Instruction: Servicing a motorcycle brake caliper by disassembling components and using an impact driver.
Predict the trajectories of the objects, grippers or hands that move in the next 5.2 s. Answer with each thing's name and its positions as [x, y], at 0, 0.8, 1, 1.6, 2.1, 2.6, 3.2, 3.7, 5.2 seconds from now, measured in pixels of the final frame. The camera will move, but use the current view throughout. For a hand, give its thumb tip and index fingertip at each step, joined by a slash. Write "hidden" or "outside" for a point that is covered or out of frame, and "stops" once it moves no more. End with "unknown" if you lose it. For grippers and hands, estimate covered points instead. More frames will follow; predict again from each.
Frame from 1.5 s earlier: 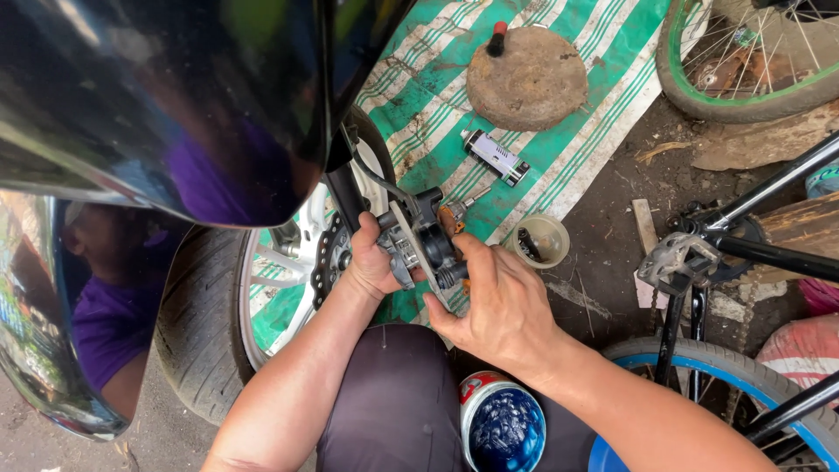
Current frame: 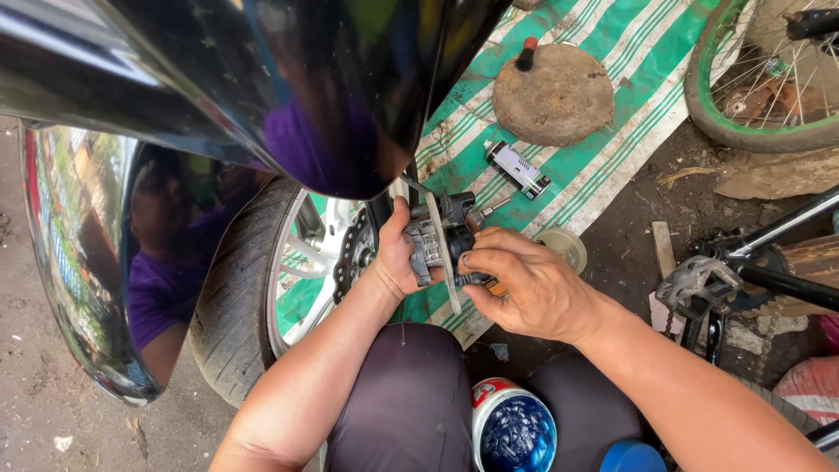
right hand: [468, 282]/[463, 257] [471, 278]/[468, 256] [468, 277]/[477, 250] [470, 275]/[469, 249] [469, 274]/[478, 251] [471, 277]/[472, 258] [468, 274]/[475, 261] [477, 283]/[473, 277] [474, 274]/[463, 257]

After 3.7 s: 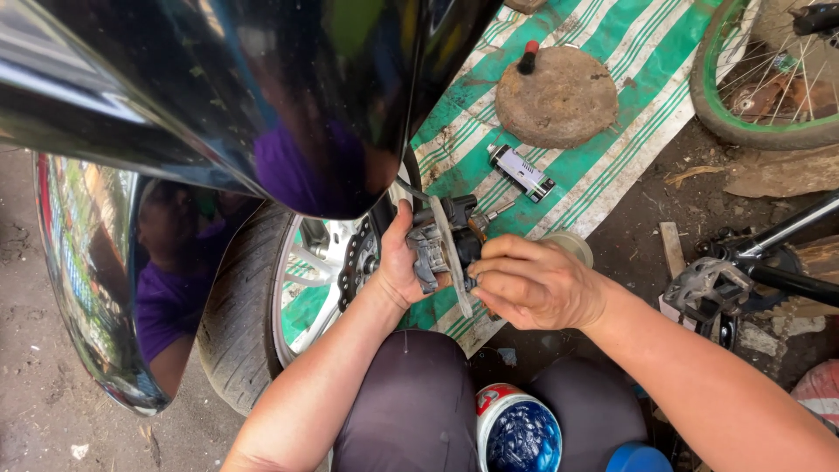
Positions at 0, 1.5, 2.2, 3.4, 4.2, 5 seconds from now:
gray metal brake caliper: [444, 245] [442, 242] [443, 238] [432, 248] [438, 261] [434, 263]
left hand: [395, 192]/[432, 227] [393, 189]/[429, 225] [395, 190]/[452, 222] [381, 202]/[449, 223] [403, 215]/[430, 244] [387, 217]/[434, 239]
right hand: [478, 286]/[474, 280] [474, 277]/[463, 260] [467, 262]/[454, 241] [469, 286]/[458, 249] [454, 236]/[445, 183] [450, 226]/[437, 186]

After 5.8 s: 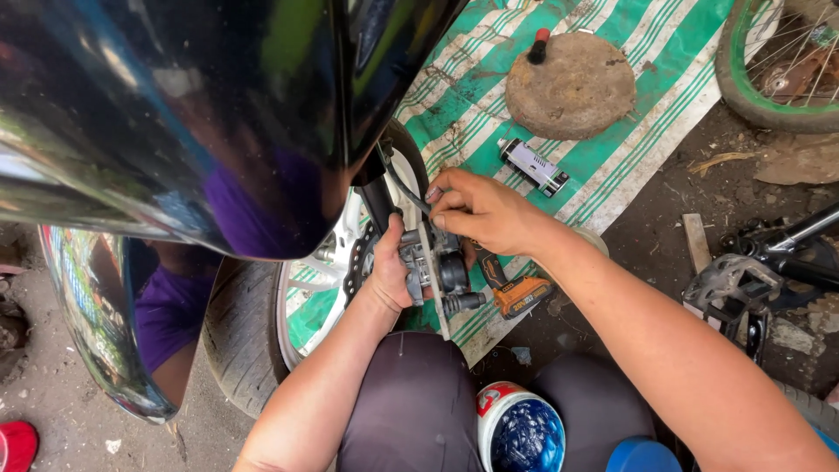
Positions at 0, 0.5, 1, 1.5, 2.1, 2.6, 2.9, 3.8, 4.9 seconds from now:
gray metal brake caliper: [433, 266] [433, 261] [439, 259] [433, 260] [436, 260] [436, 255] [449, 256] [487, 236] [497, 156]
left hand: [387, 214]/[452, 223] [386, 214]/[450, 223] [388, 209]/[449, 223] [383, 209]/[449, 215] [387, 212]/[446, 226] [387, 212]/[439, 229] [398, 208]/[452, 225] [459, 214]/[475, 217] [471, 128]/[493, 117]
right hand: [445, 220]/[432, 201] [445, 227]/[440, 185] [447, 226]/[440, 192] [449, 229]/[442, 185] [446, 223]/[436, 190] [444, 228]/[436, 181] [453, 218]/[449, 183] [677, 442]/[700, 364] outside

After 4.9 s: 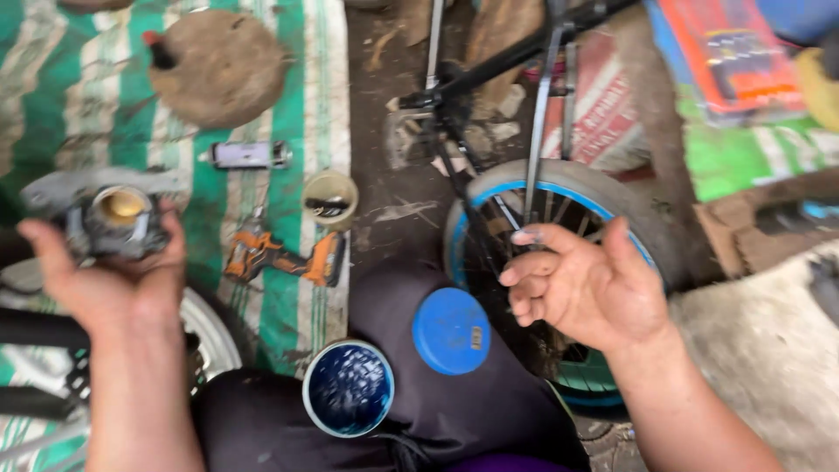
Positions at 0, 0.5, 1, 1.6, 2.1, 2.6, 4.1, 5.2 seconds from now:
gray metal brake caliper: [113, 216] hidden hidden [153, 211] [123, 217] [151, 224] [117, 215] hidden
white tub of blue grease: [347, 388] [347, 388] [347, 388] [347, 388] [347, 388] [347, 388] [493, 336] outside
round blue plastic lid: [451, 332] [451, 332] [451, 332] [451, 332] [451, 332] [451, 332] [549, 379] outside
right hand: [625, 219]/[525, 236] [608, 397]/[599, 352] outside outside outside [648, 395]/[649, 271] [528, 403]/[482, 297] outside

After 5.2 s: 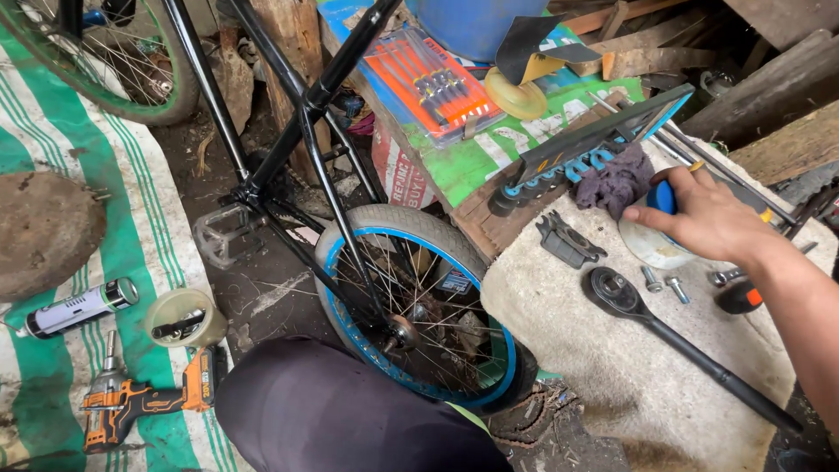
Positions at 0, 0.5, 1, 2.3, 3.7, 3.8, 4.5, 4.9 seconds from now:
gray metal brake caliper: hidden hidden outside outside [87, 436] [83, 442] [94, 453] [64, 455]
round blue plastic lid: [669, 201] [690, 217] [690, 217] hidden hidden hidden hidden hidden
gray brake pad: [565, 245] [565, 245] [576, 248] [356, 279] outside outside outside hidden
gray brake pad: [574, 237] [574, 237] [586, 239] [360, 262] [2, 426] [2, 424] [11, 460] [17, 433]
right hand: [631, 215]/[663, 186] [628, 219]/[656, 177] [591, 249]/[582, 213] [357, 284]/[301, 249] [23, 431]/outside [13, 436]/outside [5, 466]/outside [33, 438]/[20, 423]

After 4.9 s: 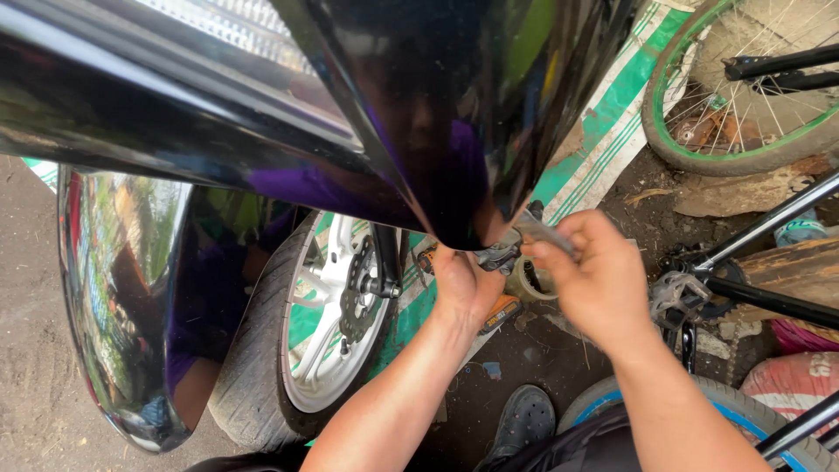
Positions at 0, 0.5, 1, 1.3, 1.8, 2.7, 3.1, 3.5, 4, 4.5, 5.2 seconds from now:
gray metal brake caliper: [498, 250] [476, 229] [490, 233] [493, 234] [485, 225] [510, 233] [498, 231] [502, 234] [493, 234] [492, 240] [492, 244]
gray brake pad: [547, 235] [574, 225] [548, 225] [543, 225] [551, 222] [537, 215] [544, 223] [619, 209] [546, 237] [525, 235] [508, 243]
left hand: [459, 216]/[485, 204] [441, 204]/[462, 207] [439, 209]/[476, 208] [447, 220]/[478, 212] [454, 206]/[483, 191] [446, 212]/[481, 201] [446, 213]/[473, 201] [466, 225]/[484, 207] [457, 225]/[479, 207] [456, 227]/[476, 209] [456, 217]/[478, 221]
right hand: [545, 246]/[558, 234] [531, 260]/[575, 195] [499, 246]/[539, 205] [502, 245]/[528, 208] [524, 251]/[539, 195] [511, 248]/[518, 212] [516, 250]/[532, 212] [615, 231]/[617, 194] [564, 254]/[569, 219] [542, 250]/[557, 226] [522, 253]/[530, 238]

